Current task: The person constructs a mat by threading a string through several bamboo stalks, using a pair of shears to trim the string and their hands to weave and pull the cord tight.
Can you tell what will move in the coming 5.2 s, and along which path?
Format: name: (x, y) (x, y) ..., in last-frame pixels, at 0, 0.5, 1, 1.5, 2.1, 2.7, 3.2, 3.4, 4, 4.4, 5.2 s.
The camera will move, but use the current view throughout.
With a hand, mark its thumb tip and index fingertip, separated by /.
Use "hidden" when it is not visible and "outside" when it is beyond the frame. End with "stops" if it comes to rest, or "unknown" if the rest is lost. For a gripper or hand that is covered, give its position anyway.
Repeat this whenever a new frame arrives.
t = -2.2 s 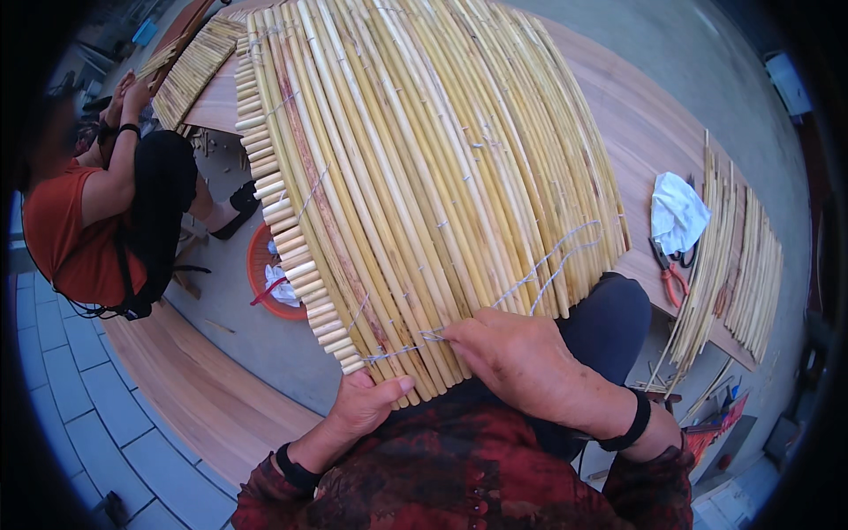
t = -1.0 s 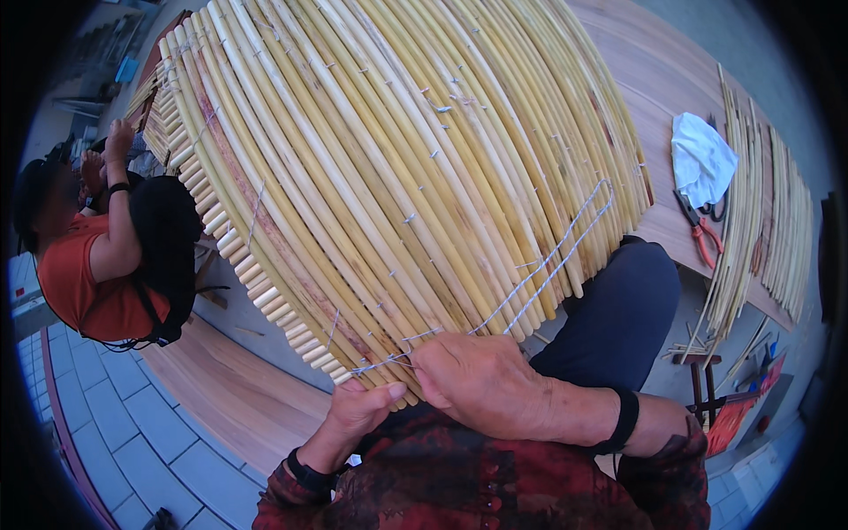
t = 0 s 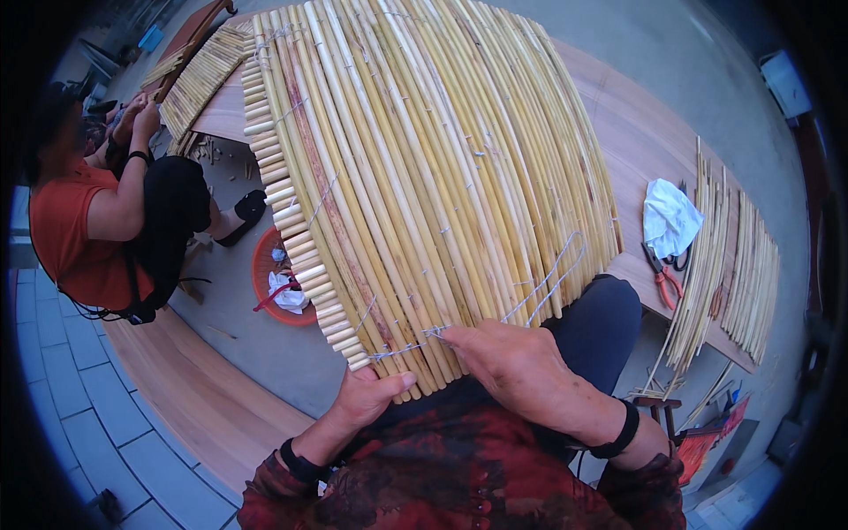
bamboo stalk mat: (427, 172) (433, 172) (432, 173) (432, 171) (431, 171) (491, 90) (704, 267) (661, 279) (662, 289) (678, 289) (707, 276)
white string with needle: (541, 285) (535, 291) (537, 288) (539, 287) (543, 281) (496, 338) hidden hidden hidden hidden hidden
left hand: (409, 377)/(409, 333) (417, 373)/(415, 330) (416, 374)/(417, 331) (419, 373)/(420, 334) (428, 372)/(433, 340) (429, 371)/(437, 310) (569, 429)/(634, 386) (559, 440)/(613, 392) (528, 361)/(583, 334) (559, 368)/(604, 355) (579, 358)/(626, 353)
right hand: (469, 354)/(465, 342) (478, 354)/(474, 344) (467, 348)/(460, 336) (473, 348)/(462, 338) (470, 354)/(474, 349) (530, 300)/(533, 243) (693, 346)/(663, 283) (646, 340)/(637, 303) (631, 371)/(621, 331) (592, 384)/(599, 339) (634, 375)/(643, 355)

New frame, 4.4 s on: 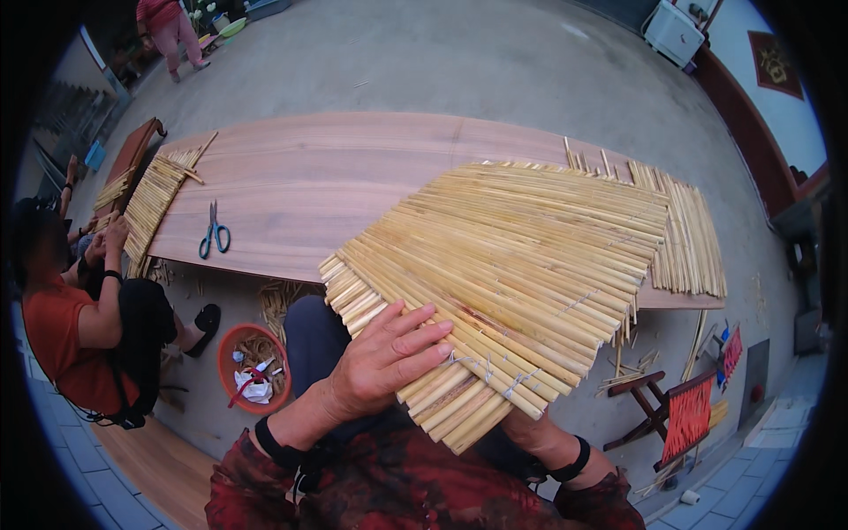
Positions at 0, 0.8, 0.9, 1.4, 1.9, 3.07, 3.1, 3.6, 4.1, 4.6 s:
bamboo stalk mat: (504, 276) (516, 253) (516, 252) (514, 247) (526, 221) (421, 124) (419, 123) (419, 122) (425, 125) (431, 127)
white string with needle: hidden hidden hidden hidden (447, 374) (341, 199) (340, 198) (338, 202) (343, 203) (355, 216)
left hand: (423, 368)/(447, 346) (429, 355)/(457, 338) (431, 354)/(458, 337) (432, 352)/(457, 334) (427, 331)/(442, 311) (316, 255)/(301, 218) (317, 255)/(301, 218) (319, 259)/(308, 226) unknown
right hand: (482, 380)/(481, 344) (501, 358)/(491, 337) (499, 358)/(489, 336) (494, 357)/(485, 332) (467, 360)/(454, 337) (376, 223)/(372, 208) (377, 222)/(373, 207) (380, 231)/(370, 207) (386, 228)/(381, 216) (402, 239)/(394, 222)

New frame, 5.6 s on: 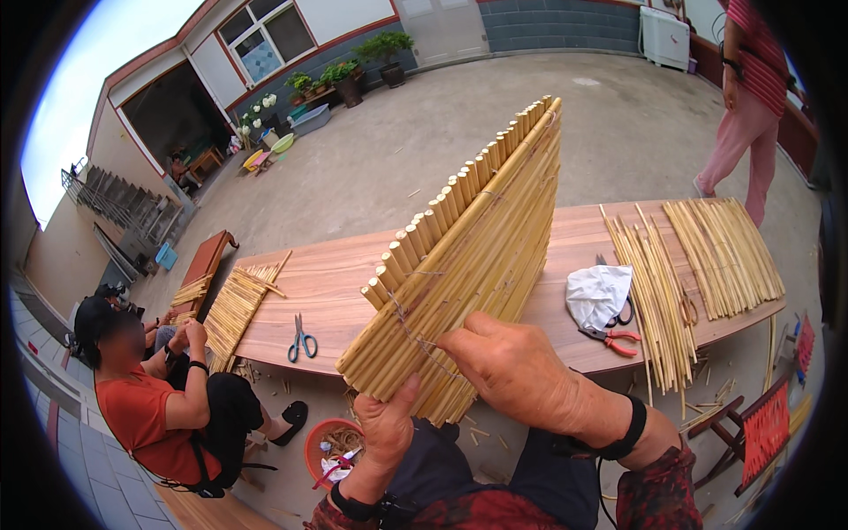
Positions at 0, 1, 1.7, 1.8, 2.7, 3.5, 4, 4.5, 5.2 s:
bamboo stalk mat: hidden (495, 267) (573, 336) (583, 363) (572, 393) stops
white string with needle: (424, 342) (451, 358) hidden hidden hidden hidden hidden hidden hidden
right hand: (467, 357)/(457, 347) (490, 371)/(478, 355) (586, 437)/(566, 413) (602, 461)/(594, 435) (611, 502)/(612, 471) (604, 499)/(591, 479) (600, 501)/(590, 477) (598, 503)/(591, 477) (588, 509)/(585, 479)

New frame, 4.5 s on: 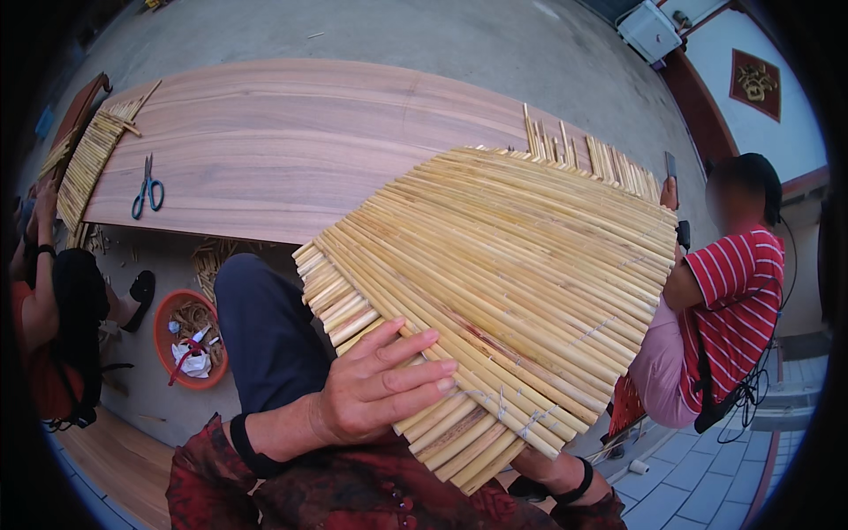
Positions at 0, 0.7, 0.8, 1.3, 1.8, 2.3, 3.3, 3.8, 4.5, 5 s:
bamboo stalk mat: (497, 289) (488, 292) (487, 292) (482, 294) (485, 295) (488, 292) (466, 261) (387, 212) (327, 193) (325, 193)
right hand: (500, 427)/(493, 395) (491, 433)/(486, 397) (489, 431)/(485, 396) (498, 439)/(497, 401) (498, 441)/(498, 399) (485, 438)/(488, 392) (460, 382)/(449, 340) (399, 294)/(395, 259) (546, 245)/(547, 237) (529, 249)/(529, 238)

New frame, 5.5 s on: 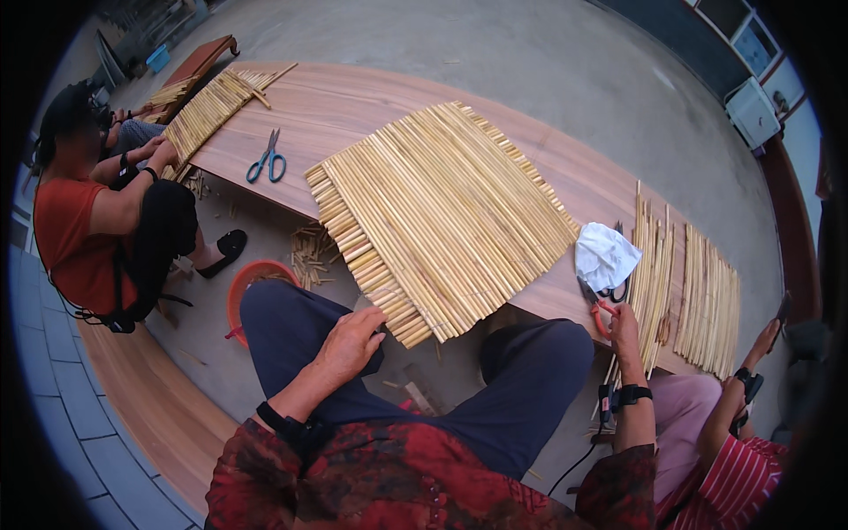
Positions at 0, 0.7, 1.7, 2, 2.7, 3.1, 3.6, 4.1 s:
red-handled pliers: (596, 306) (533, 313) (437, 332) (435, 331) (439, 325) (440, 321) (437, 322) (486, 273)
left hand: (382, 341)/(385, 317) (491, 361)/(502, 329) (441, 334)/(454, 343) (440, 335)/(455, 340) (428, 326)/(437, 336) (397, 273)/(357, 271) (411, 274)/(358, 272) (389, 270)/(350, 249)
right hand: (611, 316)/(611, 313) (571, 329)/(568, 319) (433, 372)/(454, 327) (432, 374)/(454, 328) (456, 347)/(466, 325) (458, 340)/(466, 322) (456, 338)/(461, 321) (511, 300)/(519, 279)

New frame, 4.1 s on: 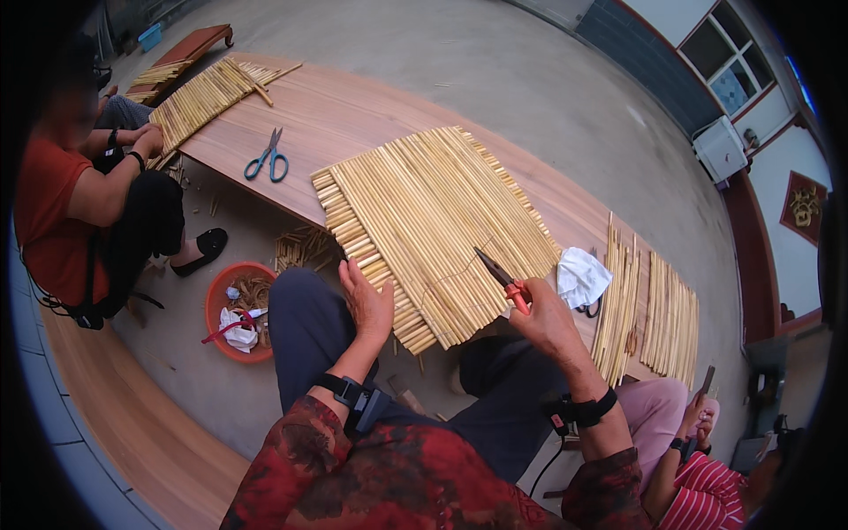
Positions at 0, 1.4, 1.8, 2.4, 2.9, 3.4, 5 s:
bamboo stalk mat: (435, 232) (430, 227) (419, 229) (422, 229) (416, 232) (426, 229) (429, 222)
white string with needle: (453, 274) (449, 263) (446, 271) (440, 270) (455, 240) (437, 280) (423, 287)
red-handled pliers: (507, 284) hidden hidden (567, 313) stops
left hand: (387, 282)/(350, 259) (355, 297)/(346, 291) (388, 305)/(387, 304) (408, 321)/(413, 299) (407, 328)/(412, 298) (412, 329)/(414, 297) (434, 328)/(434, 288)
right hand: (516, 309)/(520, 292) (492, 272)/(491, 263) (477, 272)/(478, 273) (467, 271)/(467, 274) (506, 131)/(500, 141) (431, 309)/(425, 296) (437, 268)/(432, 286)

